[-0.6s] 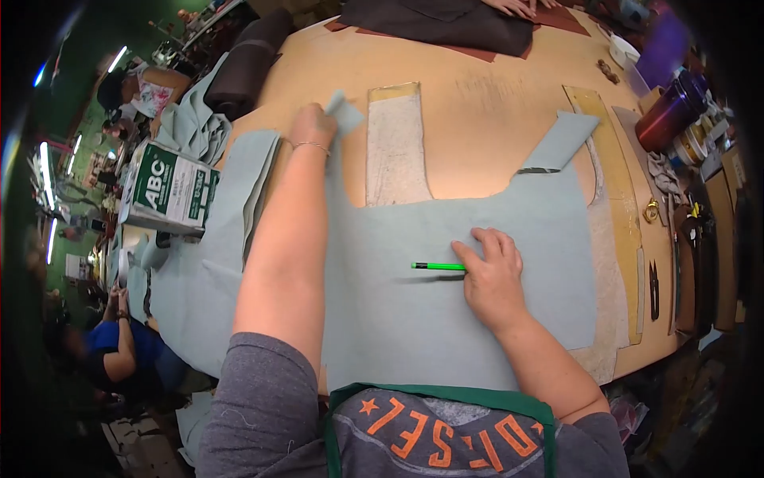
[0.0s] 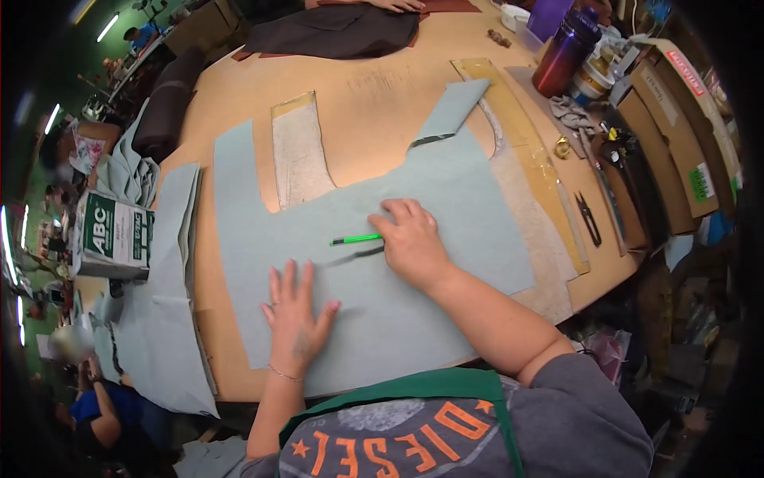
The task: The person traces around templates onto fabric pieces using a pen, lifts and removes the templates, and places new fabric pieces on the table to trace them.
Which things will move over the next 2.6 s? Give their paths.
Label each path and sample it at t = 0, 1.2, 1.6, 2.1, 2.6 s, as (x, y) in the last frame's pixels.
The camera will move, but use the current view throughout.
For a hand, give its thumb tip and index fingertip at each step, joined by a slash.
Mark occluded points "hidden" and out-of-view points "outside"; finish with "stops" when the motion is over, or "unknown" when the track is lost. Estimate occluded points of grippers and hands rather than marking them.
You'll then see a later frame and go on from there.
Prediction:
green pen: (357, 239) (558, 187) (596, 157) (716, 165) (729, 241)
beige template with yellow edge: (528, 203) (528, 203) (535, 195) (579, 87) (615, 115)
right hand: (393, 235)/(381, 220) (549, 207)/(571, 202) (580, 184)/(571, 165) (676, 159)/(683, 148) (707, 201)/(711, 199)

